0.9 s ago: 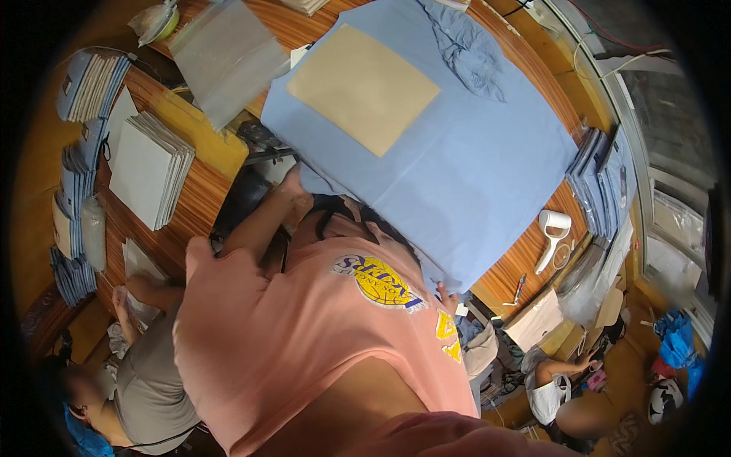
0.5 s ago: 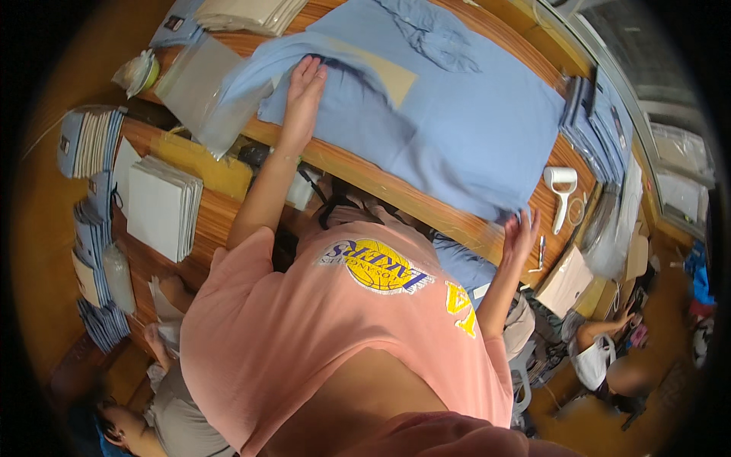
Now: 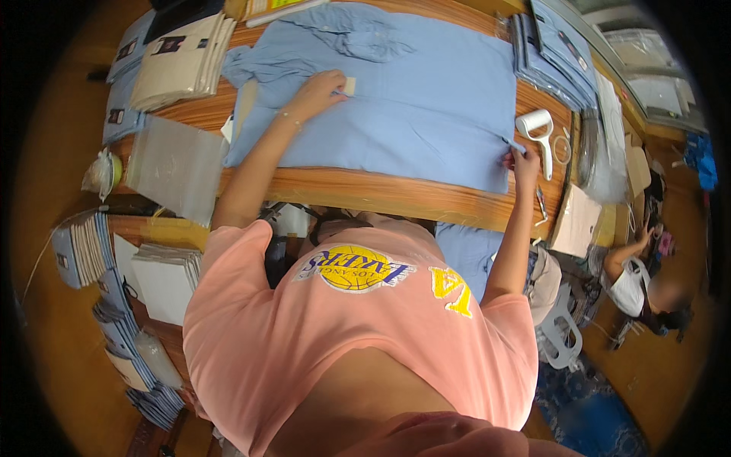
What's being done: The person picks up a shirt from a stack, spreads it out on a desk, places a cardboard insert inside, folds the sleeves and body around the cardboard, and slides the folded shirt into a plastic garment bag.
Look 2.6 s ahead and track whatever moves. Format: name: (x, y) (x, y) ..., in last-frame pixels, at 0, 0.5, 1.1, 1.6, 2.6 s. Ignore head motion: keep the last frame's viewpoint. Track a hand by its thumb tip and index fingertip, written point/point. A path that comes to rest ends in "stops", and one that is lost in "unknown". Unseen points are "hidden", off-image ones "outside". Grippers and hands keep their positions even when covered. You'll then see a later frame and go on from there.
light blue shirt: (383, 101) (384, 97) (380, 127) (368, 119) (350, 130)
left hand: (344, 98)/(339, 90) (341, 96)/(340, 88) (330, 125)/(326, 110) (274, 132)/(264, 121) (274, 149)/(298, 147)
right hand: (511, 146)/(511, 144) (497, 134)/(507, 128) (465, 141)/(489, 124) (230, 108)/(232, 100) (420, 134)/(417, 123)

